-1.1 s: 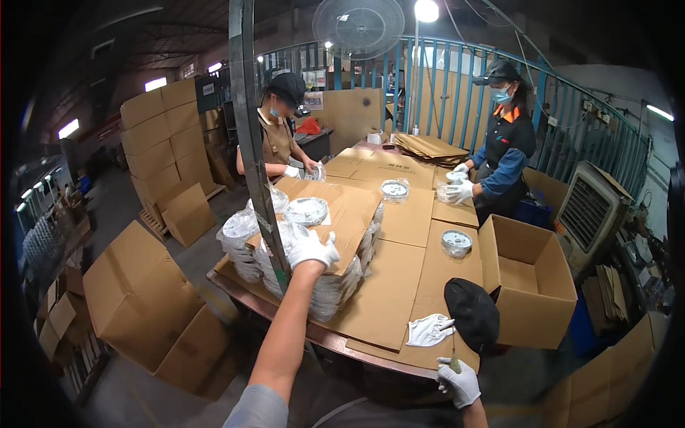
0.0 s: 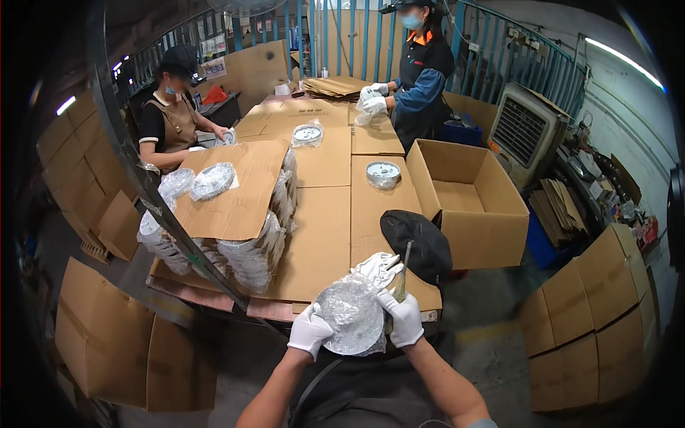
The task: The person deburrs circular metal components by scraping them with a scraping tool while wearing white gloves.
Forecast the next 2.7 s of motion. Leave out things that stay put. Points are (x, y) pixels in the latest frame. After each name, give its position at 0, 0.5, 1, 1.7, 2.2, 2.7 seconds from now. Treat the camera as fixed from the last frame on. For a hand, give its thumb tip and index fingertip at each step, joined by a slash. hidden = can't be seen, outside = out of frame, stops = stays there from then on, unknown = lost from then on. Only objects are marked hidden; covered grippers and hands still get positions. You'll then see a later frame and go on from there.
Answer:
round metal plate: (350, 317) (335, 302) (339, 308) (420, 273) (360, 316) (368, 298)
clear bubble wrap bag: (350, 318) (338, 306) (347, 312) (355, 319) (350, 287) (353, 325)
scraping tool with green handle: (401, 285) (392, 310) (437, 300) (464, 271) (401, 296) (405, 289)
left hand: (322, 315)/(327, 307) (325, 312)/(298, 287) (323, 308)/(317, 297) (321, 302)/(327, 314) (330, 284)/(339, 293) (346, 297)/(356, 294)
right hand: (378, 291)/(374, 291) (367, 322)/(365, 316) (411, 302)/(412, 293) (441, 271)/(442, 276) (379, 306)/(382, 309) (390, 293)/(393, 299)

